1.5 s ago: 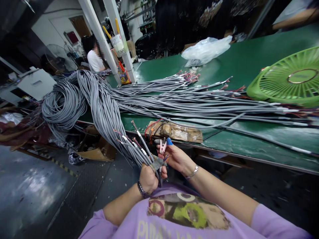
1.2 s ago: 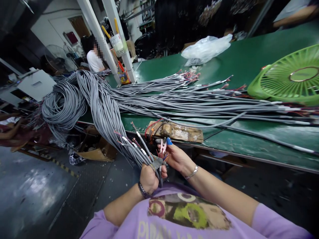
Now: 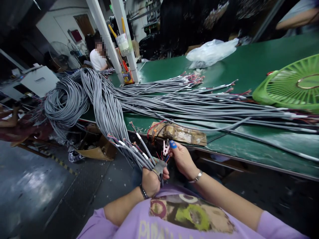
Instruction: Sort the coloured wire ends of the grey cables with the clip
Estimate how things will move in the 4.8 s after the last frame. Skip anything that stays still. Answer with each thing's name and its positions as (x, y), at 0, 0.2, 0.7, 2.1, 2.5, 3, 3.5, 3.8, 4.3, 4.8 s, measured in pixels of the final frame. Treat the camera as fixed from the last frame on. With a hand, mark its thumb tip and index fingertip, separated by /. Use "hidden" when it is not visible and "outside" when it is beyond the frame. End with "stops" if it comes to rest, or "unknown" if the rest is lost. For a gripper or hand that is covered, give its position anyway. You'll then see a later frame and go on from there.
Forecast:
right hand: (169, 142)/(169, 151) (169, 140)/(163, 145) (174, 145)/(164, 152) (171, 145)/(165, 151) (170, 141)/(164, 148) (170, 139)/(164, 145) (169, 145)/(165, 148) (164, 162)/(164, 164) (163, 161)/(163, 164) (172, 145)/(167, 151)

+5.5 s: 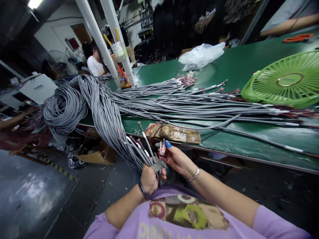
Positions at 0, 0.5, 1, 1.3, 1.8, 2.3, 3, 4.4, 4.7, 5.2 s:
left hand: (163, 160)/(162, 165) (168, 171)/(168, 177) (164, 166)/(164, 172) (167, 169)/(167, 174) (160, 163)/(161, 168) (163, 160)/(164, 165) (160, 162)/(160, 166) (162, 160)/(163, 163) (162, 161)/(163, 164) (162, 165)/(164, 168)
right hand: (165, 143)/(160, 146) (162, 166)/(163, 168) (166, 164)/(167, 167) (162, 165)/(165, 167) (171, 146)/(168, 154) (164, 140)/(160, 145) (166, 143)/(163, 149) (165, 141)/(159, 146) (165, 140)/(159, 144) (167, 159)/(163, 162)

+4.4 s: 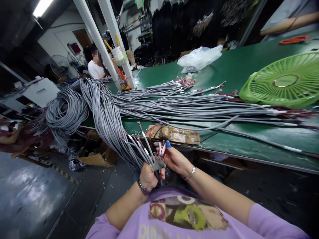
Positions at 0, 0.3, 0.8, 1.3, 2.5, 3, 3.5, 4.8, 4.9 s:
bunch of grey cables: (143, 153) (143, 154) (142, 159) (144, 159) (139, 160) (142, 155) (142, 157) (157, 169) (150, 170)
left hand: (162, 160)/(163, 164) (162, 161)/(163, 164) (162, 166)/(164, 169) (167, 170)/(165, 175) (159, 164)/(161, 170) (160, 159)/(161, 163) (161, 163)/(162, 168) (179, 190)/(182, 180) (167, 175)/(172, 170)
right hand: (165, 142)/(159, 147) (164, 141)/(159, 145) (167, 159)/(163, 163) (162, 166)/(161, 166) (170, 152)/(166, 159) (164, 142)/(159, 147) (170, 143)/(164, 150) (173, 167)/(169, 165) (180, 162)/(175, 161)

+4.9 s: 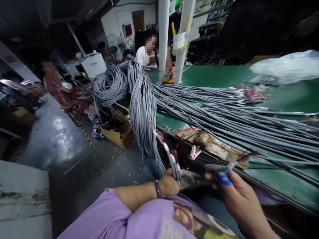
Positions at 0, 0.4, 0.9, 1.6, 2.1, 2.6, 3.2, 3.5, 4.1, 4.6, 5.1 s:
bunch of grey cables: (174, 165) (167, 150) (172, 153) (171, 154) (168, 152) (167, 150) (176, 149) (175, 148) (174, 149) (172, 149) (171, 150)
left hand: (196, 179)/(200, 178) (188, 162)/(190, 162) (195, 170)/(195, 175) (192, 172)/(191, 181) (190, 166)/(188, 175) (189, 167)/(184, 173) (194, 166)/(187, 169) (192, 165)/(188, 169) (194, 169)/(189, 174) (194, 165)/(189, 171) (193, 169)/(189, 173)
right hand: (217, 174)/(208, 171) (191, 176)/(186, 181) (186, 186)/(182, 192) (192, 166)/(191, 171) (195, 167)/(195, 171) (206, 164)/(197, 166) (201, 147)/(193, 151) (199, 146)/(192, 149) (204, 148)/(191, 151) (198, 148)/(192, 150) (202, 148)/(192, 149)

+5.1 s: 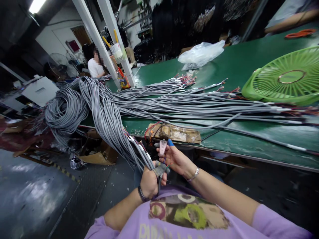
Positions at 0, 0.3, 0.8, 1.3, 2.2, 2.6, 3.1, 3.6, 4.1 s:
left hand: (165, 164)/(164, 169) (163, 164)/(162, 170) (164, 161)/(163, 167) (161, 162)/(161, 168) (162, 160)/(161, 166) (161, 160)/(162, 166) (162, 157)/(163, 164) (159, 160)/(160, 166) (161, 157)/(162, 164)

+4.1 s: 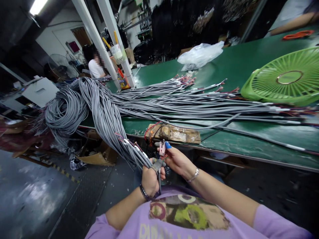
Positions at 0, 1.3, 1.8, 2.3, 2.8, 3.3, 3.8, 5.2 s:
left hand: (161, 158)/(162, 164) (166, 167)/(164, 174) (160, 162)/(161, 169) stops
right hand: (164, 143)/(160, 146) (161, 165)/(164, 168) (163, 163)/(165, 166) (166, 145)/(162, 153) (164, 141)/(159, 146) (163, 141)/(160, 145) (164, 141)/(159, 145) (165, 143)/(160, 149)

